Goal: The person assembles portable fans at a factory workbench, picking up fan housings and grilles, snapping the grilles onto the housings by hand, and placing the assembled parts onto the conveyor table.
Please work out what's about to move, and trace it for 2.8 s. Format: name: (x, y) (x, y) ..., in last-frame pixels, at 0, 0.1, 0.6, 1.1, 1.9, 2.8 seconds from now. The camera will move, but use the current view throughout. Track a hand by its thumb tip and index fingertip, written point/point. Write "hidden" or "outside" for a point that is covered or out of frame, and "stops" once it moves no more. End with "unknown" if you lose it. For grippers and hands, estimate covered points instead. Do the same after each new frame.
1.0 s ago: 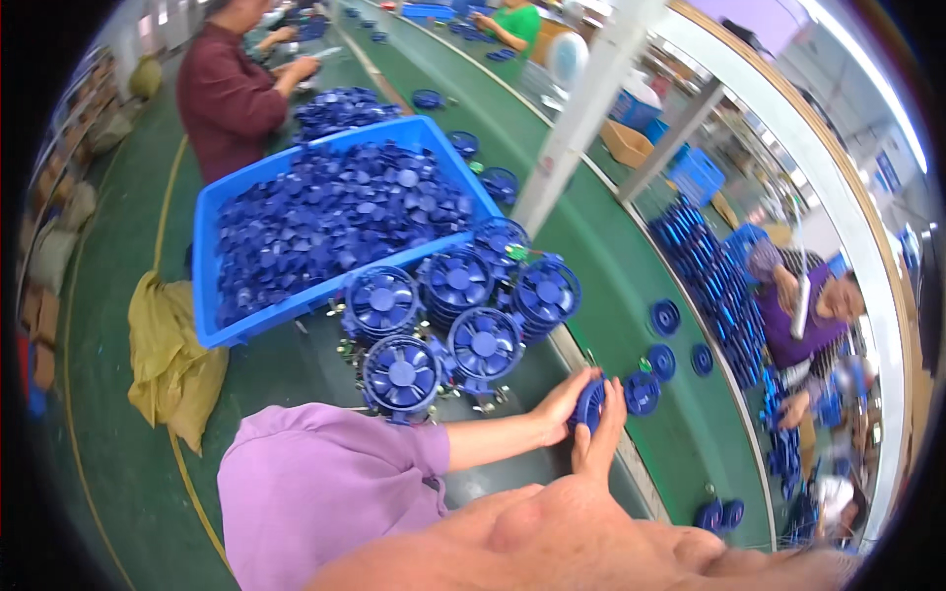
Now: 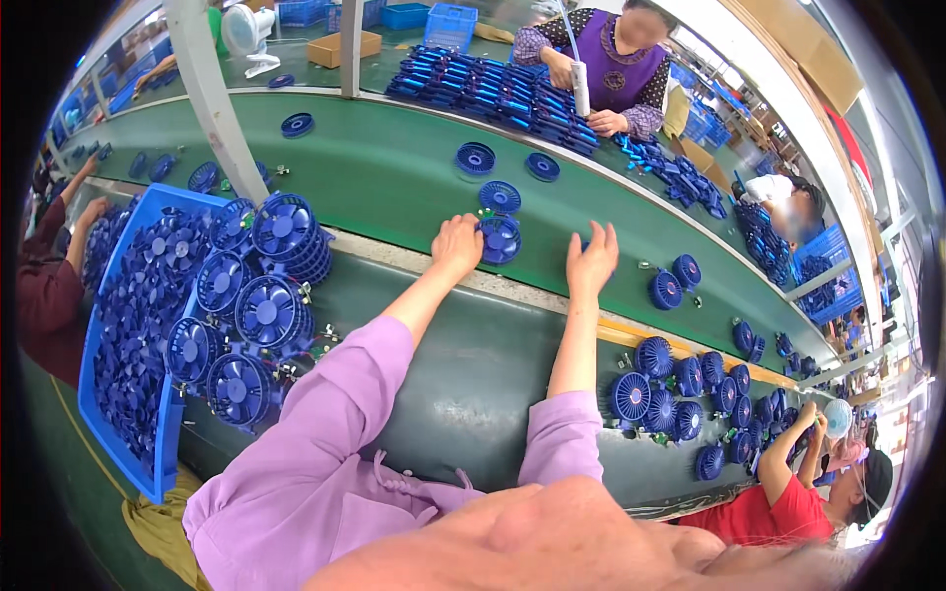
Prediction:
blue fan housing with blades: (498, 239) (488, 245) (444, 260) (447, 254) (421, 233) (441, 261)
round blue fan grille: (542, 167) (542, 167) (556, 178) (518, 164) (475, 313) (470, 250)
round blue fan grille: (475, 158) (475, 158) (475, 158) (509, 164) (461, 320) (474, 333)
round blue fan grille: (500, 198) (500, 198) (500, 198) (500, 198) (466, 322) (435, 332)
left hand: (480, 234)/(470, 221) (466, 233)/(460, 225) (417, 251)/(424, 243) (421, 247)/(427, 239) (392, 228)/(413, 221) (437, 220)/(458, 227)
right hand: (570, 237)/(591, 220) (555, 215)/(576, 195) (537, 177)/(557, 169) (499, 175)/(518, 152) (467, 349)/(467, 296) (460, 250)/(460, 215)

